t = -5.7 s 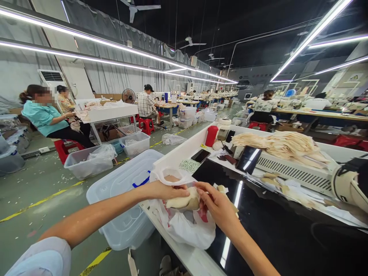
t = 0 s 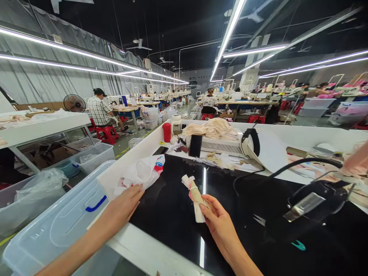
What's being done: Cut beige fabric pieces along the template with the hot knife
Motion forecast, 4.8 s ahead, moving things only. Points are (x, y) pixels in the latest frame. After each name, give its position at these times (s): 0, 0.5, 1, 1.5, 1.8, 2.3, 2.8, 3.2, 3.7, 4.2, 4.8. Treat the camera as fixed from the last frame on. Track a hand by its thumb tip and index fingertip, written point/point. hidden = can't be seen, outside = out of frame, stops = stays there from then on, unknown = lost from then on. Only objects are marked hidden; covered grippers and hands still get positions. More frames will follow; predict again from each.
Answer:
bundle of off-white fabric pieces: (195, 199) (191, 200) (186, 193) (187, 190) (189, 191) (189, 190) (191, 189) (192, 189) (194, 193) (188, 184) (184, 186)
white rubber band: hidden hidden hidden hidden (192, 188) (192, 188) (194, 188) (194, 188) (197, 194) (204, 180) (182, 171)
left hand: (138, 202)/(147, 193) (204, 197)/(206, 199) (198, 195)/(195, 195) (195, 200)/(195, 195) (198, 201)/(197, 194) (201, 200)/(196, 193) (200, 200)/(198, 191) (200, 201)/(198, 190) (198, 205)/(200, 196) (194, 190)/(196, 183) (195, 190)/(192, 184)
right hand: (201, 203)/(200, 197) (198, 215)/(196, 206) (193, 189)/(191, 189) (194, 190)/(195, 194) (198, 189)/(199, 190) (199, 182)/(201, 187) (199, 182)/(201, 188) (200, 181)/(202, 187) (202, 181)/(203, 187) (212, 177)/(215, 186) (186, 165)/(189, 170)

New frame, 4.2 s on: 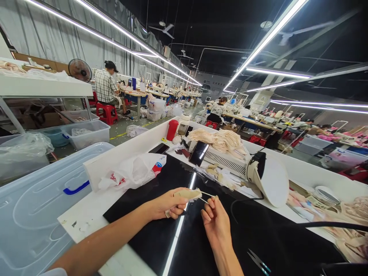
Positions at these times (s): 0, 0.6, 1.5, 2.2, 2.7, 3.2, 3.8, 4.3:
bundle of off-white fabric pieces: (186, 196) (180, 196) (182, 194) (188, 187) (186, 195) (186, 205) (181, 201) (176, 226)
tan cardboard template: hidden hidden hidden hidden hidden hidden (204, 200) (194, 201)
cream fabric piece: hidden hidden hidden hidden hidden hidden (203, 209) (194, 208)
white rubber band: (205, 197) (183, 179) hidden hidden hidden hidden (162, 160) (162, 160)
left hand: (191, 205)/(193, 195) (191, 204)/(188, 194) (187, 202)/(187, 196) (195, 202)/(192, 193) (195, 222)/(186, 183) (192, 217)/(184, 183) (193, 212)/(181, 184) (193, 212)/(192, 206)
right hand: (215, 195)/(213, 204) (187, 172)/(187, 178) (131, 206)/(126, 187) (150, 179)/(146, 177) (187, 209)/(192, 198) (196, 206)/(195, 199) (210, 208)/(210, 203) (202, 208)/(199, 203)

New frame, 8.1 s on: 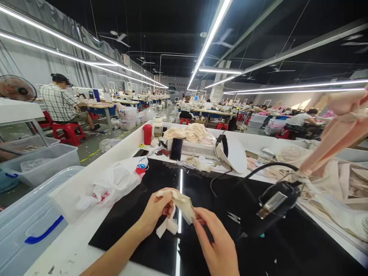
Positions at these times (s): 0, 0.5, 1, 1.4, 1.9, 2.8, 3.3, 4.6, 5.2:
bundle of off-white fabric pieces: (167, 225) (167, 225) (167, 225) (167, 225) (167, 225) (167, 225) (167, 225) (174, 214) (177, 205)
tan cardboard template: (183, 197) (182, 194) (169, 189) (166, 186) (168, 190) (171, 193) (180, 205) (171, 183) (171, 181)
cream fabric piece: (183, 205) (177, 198) (181, 207) (235, 271) (254, 225) (266, 255) (237, 223) stops
left hand: (175, 193)/(178, 194) (177, 194)/(174, 202) (169, 186)/(166, 193) (164, 182)/(160, 187) (166, 185)/(162, 190) (172, 188)/(165, 195) (181, 200)/(179, 208) (176, 216)/(172, 215) (175, 210)/(174, 212)
right hand: (196, 223)/(191, 213) (183, 204)/(184, 200) (189, 208)/(187, 214) (241, 266)/outside (253, 214)/(251, 215) (263, 252)/(280, 275) (188, 208)/(184, 203) (173, 177)/(175, 174) (173, 177)/(175, 174)

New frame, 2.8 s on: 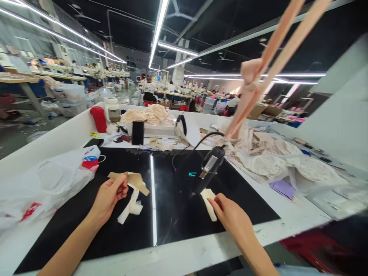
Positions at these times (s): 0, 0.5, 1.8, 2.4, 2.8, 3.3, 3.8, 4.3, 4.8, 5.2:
bundle of off-white fabric pieces: (131, 206) (131, 206) (140, 198) (140, 189) (138, 202) stops
tan cardboard template: (132, 180) (141, 189) (136, 170) (136, 167) (135, 167) (122, 174) (123, 177) (123, 177) (125, 173) (130, 168)
cream fabric piece: (209, 202) (191, 187) (191, 187) (191, 187) (191, 187) (191, 187) hidden hidden hidden hidden
left hand: (131, 175)/(126, 184) (142, 184)/(142, 192) (141, 199)/(138, 200) (139, 194)/(139, 196) (134, 188)/(137, 191) (121, 173)/(126, 172) (120, 175)/(125, 172) (122, 172)/(123, 171) (121, 165)/(126, 162) (127, 161)/(129, 157)
right hand: (207, 201)/(216, 211) (148, 189)/(145, 185) (138, 163)/(139, 160) (138, 164)/(139, 160) (139, 168)/(136, 170) (128, 175)/(130, 181) (129, 173)/(125, 176) (130, 173)/(123, 173) (134, 170)/(127, 169) (139, 167)/(134, 166)

